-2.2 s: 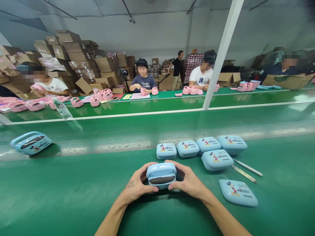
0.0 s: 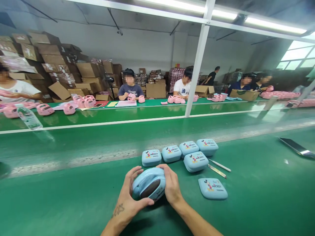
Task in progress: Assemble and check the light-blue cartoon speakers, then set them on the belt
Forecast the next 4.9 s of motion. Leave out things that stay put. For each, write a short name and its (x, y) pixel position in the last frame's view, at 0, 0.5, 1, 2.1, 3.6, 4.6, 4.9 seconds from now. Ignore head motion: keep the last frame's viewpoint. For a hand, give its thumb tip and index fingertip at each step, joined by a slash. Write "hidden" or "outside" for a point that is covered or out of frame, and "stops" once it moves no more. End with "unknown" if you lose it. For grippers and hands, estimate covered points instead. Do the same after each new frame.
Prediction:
light-blue cartoon speaker with handle: (150, 184) (157, 190) (158, 194) (147, 191) (148, 183) (153, 189) (151, 190)
left hand: (153, 199)/(140, 170) (157, 207)/(153, 177) (158, 215)/(155, 183) (134, 209)/(141, 186) (140, 200)/(142, 174) (151, 208)/(144, 178) (151, 211)/(144, 177)
right hand: (165, 167)/(155, 172) (173, 165)/(154, 177) (172, 170)/(158, 179) (148, 218)/(154, 172) (161, 197)/(153, 170) (156, 200)/(155, 172) (155, 201)/(151, 177)

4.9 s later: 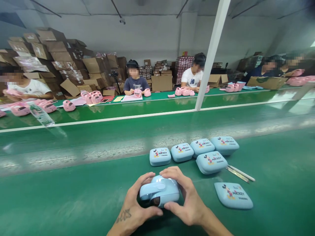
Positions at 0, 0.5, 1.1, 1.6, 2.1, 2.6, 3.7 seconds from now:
light-blue cartoon speaker with handle: (160, 191) (168, 200) (178, 211) (181, 214) (181, 215) (186, 219) (187, 219)
yellowish flat utility blade: (237, 174) (237, 174) (233, 168) (238, 176) (254, 183) outside outside
right hand: (165, 206)/(160, 179) (218, 161)/(212, 159) (237, 172)/(238, 176) (244, 178)/(246, 180) (249, 183)/(252, 188) outside outside

